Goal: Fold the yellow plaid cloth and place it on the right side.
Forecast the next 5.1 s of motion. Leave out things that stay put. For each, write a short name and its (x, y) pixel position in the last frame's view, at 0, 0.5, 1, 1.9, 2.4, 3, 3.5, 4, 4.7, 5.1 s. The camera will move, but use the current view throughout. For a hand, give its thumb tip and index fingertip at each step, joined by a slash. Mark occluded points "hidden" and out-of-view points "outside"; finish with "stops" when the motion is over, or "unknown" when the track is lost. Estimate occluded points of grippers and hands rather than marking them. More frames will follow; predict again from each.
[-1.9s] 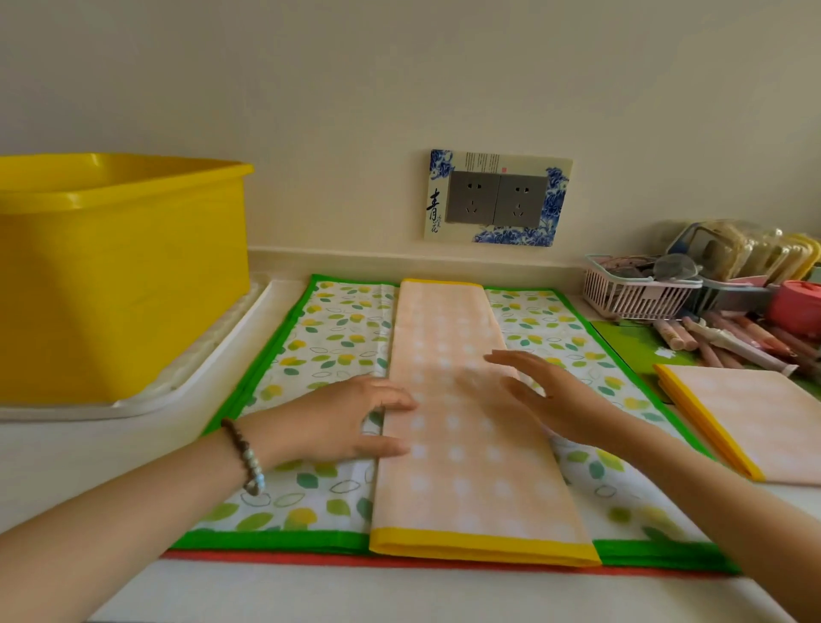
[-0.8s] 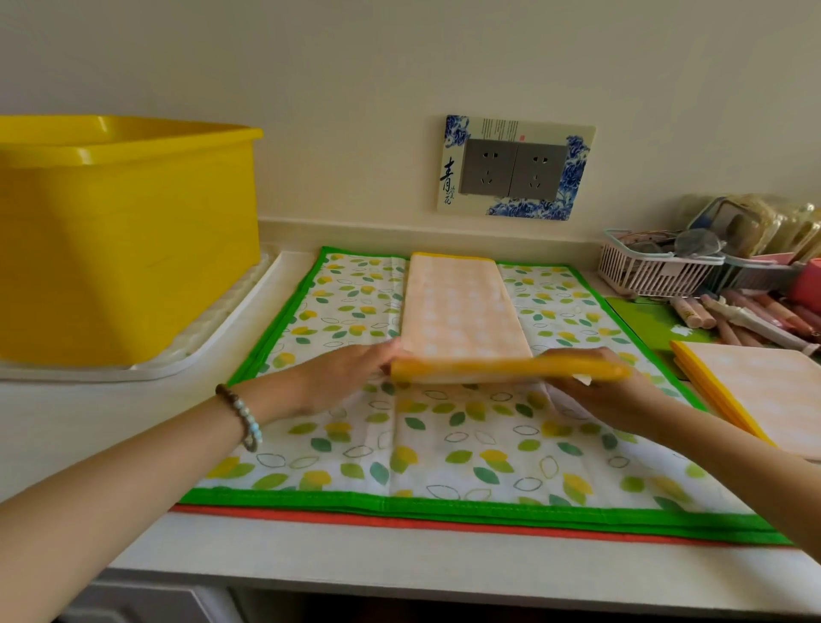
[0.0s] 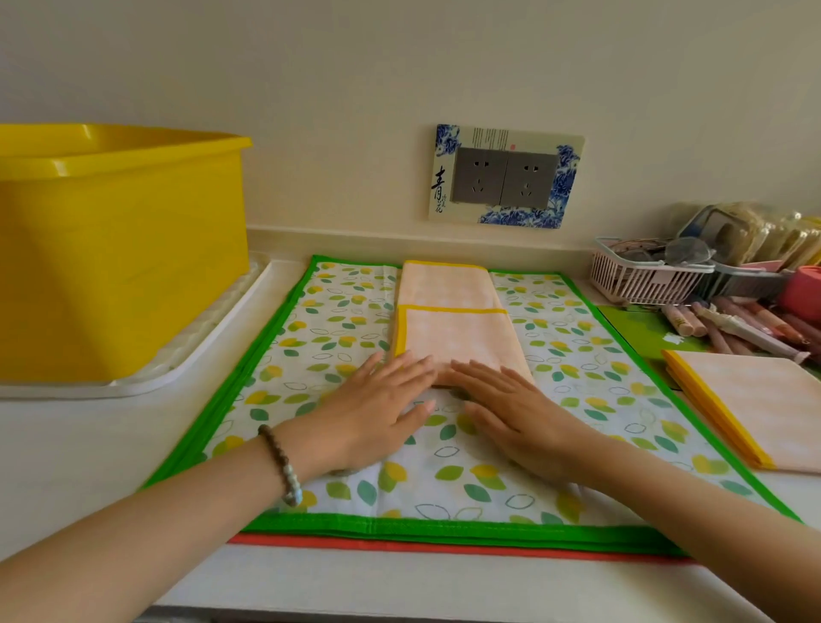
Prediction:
peach plaid cloth with yellow trim: (455, 331) (454, 333) (456, 330) (466, 374) (466, 391) (458, 335) (437, 346) (439, 351) (441, 345) (447, 344)
left hand: (436, 401)/(446, 358) (440, 413)/(440, 369) (438, 403)/(432, 357) (384, 394)/(449, 375) (401, 406)/(431, 375) (411, 362)/(389, 350) (419, 312)/(418, 294) (418, 325)/(417, 302) (409, 346)/(405, 320) (408, 347)/(403, 319)
right hand: (462, 400)/(438, 364) (509, 418)/(480, 377) (523, 394)/(501, 357) (552, 445)/(522, 381) (524, 432)/(492, 390) (511, 360)/(528, 349) (441, 300)/(438, 283) (445, 325)/(455, 304) (442, 333)/(442, 311) (466, 353)/(477, 324)

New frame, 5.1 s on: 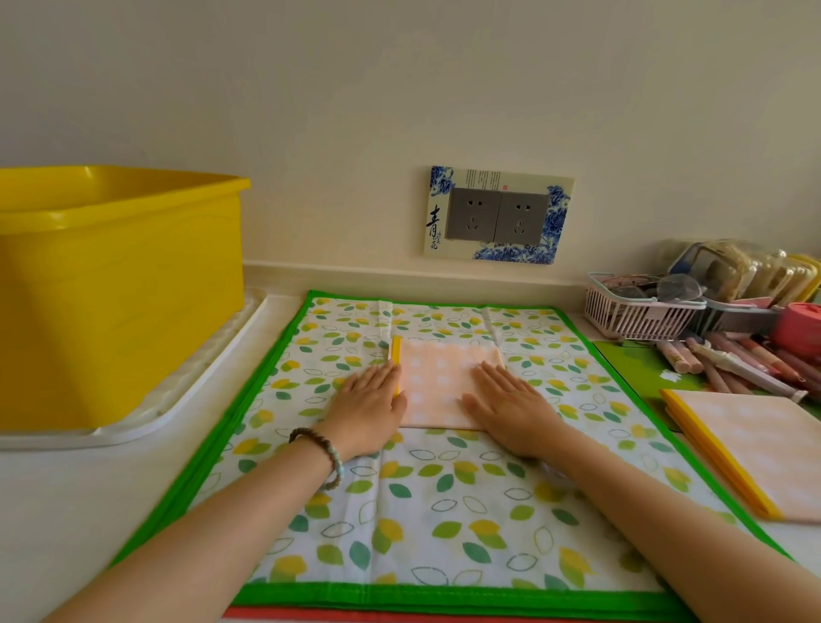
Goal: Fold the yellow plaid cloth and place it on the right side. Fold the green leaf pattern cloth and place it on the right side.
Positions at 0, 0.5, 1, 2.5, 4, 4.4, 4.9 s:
peach plaid cloth with yellow trim: (444, 383) (456, 383) (464, 365) (803, 450) (779, 439) stops
leaf pattern cloth with green trim: (444, 439) (444, 439) (444, 439) (444, 439) (444, 439) (461, 415) (446, 378)
left hand: (404, 388)/(399, 358) (418, 388)/(402, 359) (415, 374)/(400, 348) (725, 428)/(706, 434) (440, 602)/(454, 518) (421, 398)/(408, 393) (428, 362)/(416, 310)
right hand: (463, 394)/(474, 362) (495, 378)/(516, 363) (492, 356)/(494, 351) outside/(817, 432) (537, 615)/(493, 534) (541, 405)/(536, 398) (488, 331)/(494, 328)

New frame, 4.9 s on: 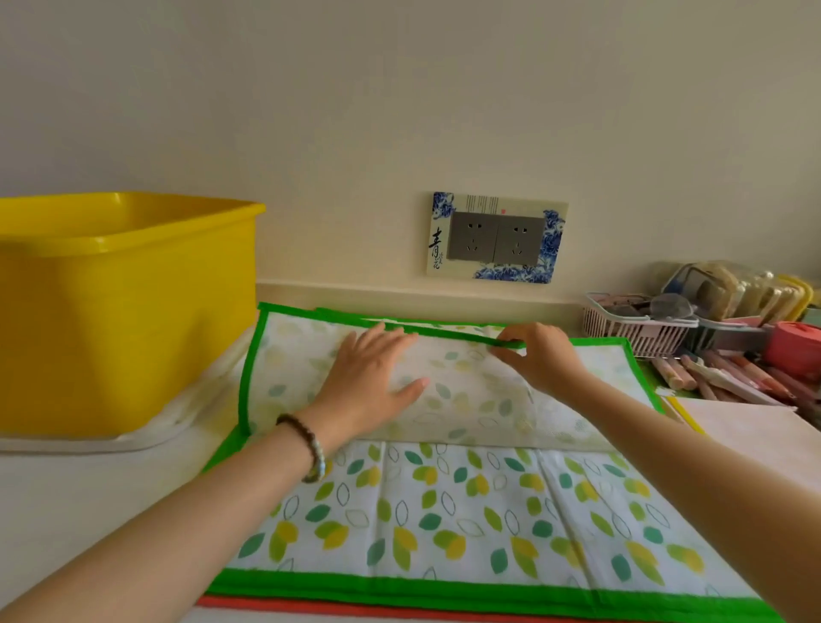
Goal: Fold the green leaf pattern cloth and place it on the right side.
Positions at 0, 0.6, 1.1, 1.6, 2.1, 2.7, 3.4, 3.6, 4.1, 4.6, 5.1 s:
leaf pattern cloth with green trim: (446, 392) (445, 383) (446, 391) (441, 388) (443, 388) (443, 391) (445, 396) (452, 415) (452, 387) (445, 384) (441, 385)
left hand: (429, 375)/(418, 327) (428, 415)/(414, 383) (428, 419)/(415, 384) (443, 435)/(414, 383) (394, 432)/(381, 386) (399, 437)/(404, 404) (384, 418)/(389, 424) (385, 405)/(385, 409) (427, 378)/(429, 357) (425, 400)/(421, 371) (423, 403)/(417, 372)
right hand: (486, 346)/(492, 344) (429, 393)/(427, 374) (536, 401)/(538, 379) (460, 419)/(457, 391) (454, 431)/(450, 397) (477, 436)/(460, 400) (543, 426)/(529, 427) (548, 418)/(543, 424) (519, 354)/(517, 352) (472, 354)/(465, 350) (452, 385)/(452, 363)

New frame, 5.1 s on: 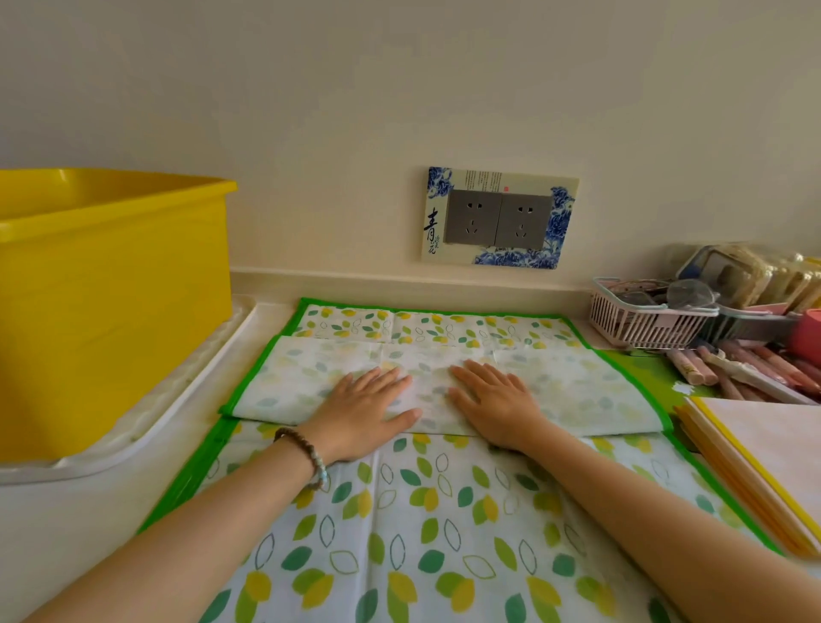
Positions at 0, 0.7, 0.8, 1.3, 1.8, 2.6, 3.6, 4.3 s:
leaf pattern cloth with green trim: (439, 385) (442, 385) (444, 386) (440, 386) (439, 384) (404, 427) (454, 443) (449, 441)
left hand: (420, 409)/(412, 371) (456, 411)/(430, 374) (455, 414)/(427, 374) (369, 401)/(347, 367) (444, 360)/(425, 347) (412, 339)/(415, 339) (407, 499)/(415, 442) (407, 534)/(408, 445)
right hand: (451, 386)/(450, 360) (480, 389)/(481, 364) (465, 398)/(467, 370) (465, 402)/(468, 372) (465, 399)/(467, 370) (510, 359)/(526, 352) (534, 429)/(505, 412) (541, 496)/(501, 469)

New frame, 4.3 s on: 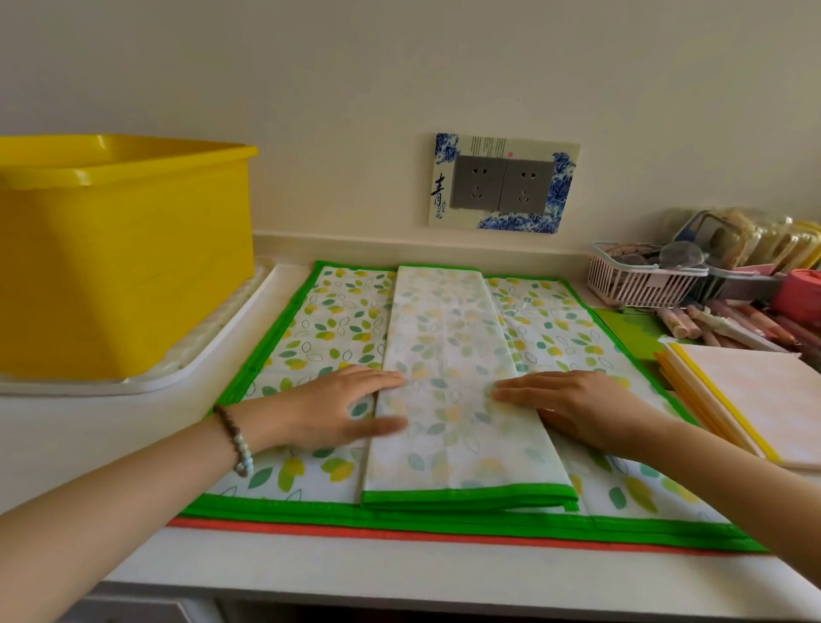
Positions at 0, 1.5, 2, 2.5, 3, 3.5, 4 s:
leaf pattern cloth with green trim: (449, 366) (444, 326) (444, 327) (444, 323) (450, 355) (461, 385) (465, 345)
left hand: (412, 426)/(414, 374) (440, 402)/(438, 363) (439, 419)/(435, 365) (436, 402)/(428, 357) (362, 385)/(428, 360) (399, 422)/(436, 391) (414, 373)/(412, 373)
right hand: (526, 414)/(494, 395) (464, 400)/(440, 367) (515, 386)/(491, 358) (499, 366)/(475, 352) (539, 423)/(510, 396) (526, 456)/(482, 407) (519, 370)/(519, 383)

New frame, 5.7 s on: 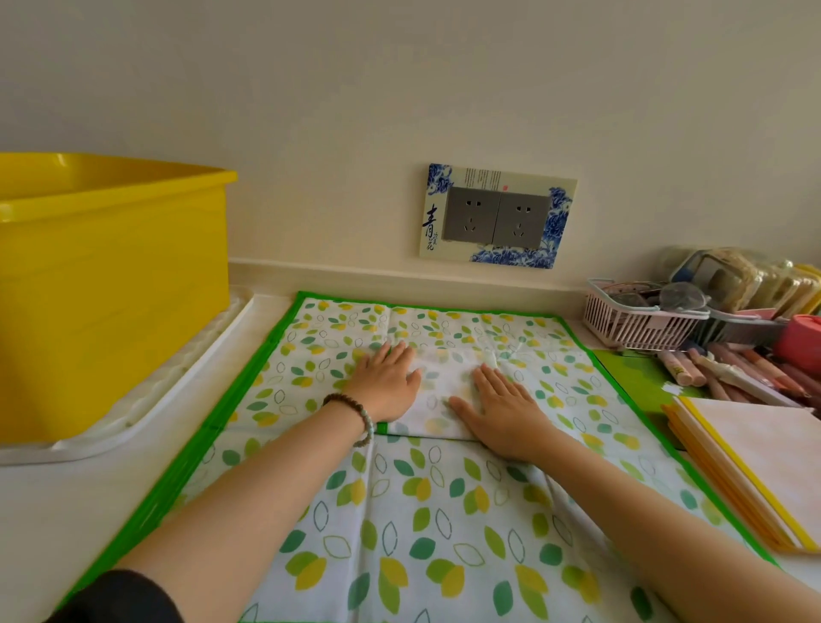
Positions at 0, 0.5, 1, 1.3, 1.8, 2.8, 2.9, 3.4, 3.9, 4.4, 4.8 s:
leaf pattern cloth with green trim: (439, 392) (433, 395) (447, 394) (450, 393) (451, 392) (810, 388) outside outside outside outside outside
left hand: (419, 366)/(413, 342) (418, 369)/(411, 344) (417, 368)/(411, 343) (410, 370)/(387, 345) (409, 389)/(377, 355) (692, 377)/(695, 381) (730, 407)/(727, 410) (755, 459)/(739, 464) (747, 462)/(715, 460) (657, 425)/(614, 396) (524, 555)/(497, 453)
right hand: (451, 397)/(476, 365) (426, 361)/(424, 341) (466, 369)/(486, 345) (499, 358)/(506, 349) (483, 382)/(506, 388) outside/(811, 371) outside outside outside (806, 423)/(795, 369) (587, 510)/(567, 452)

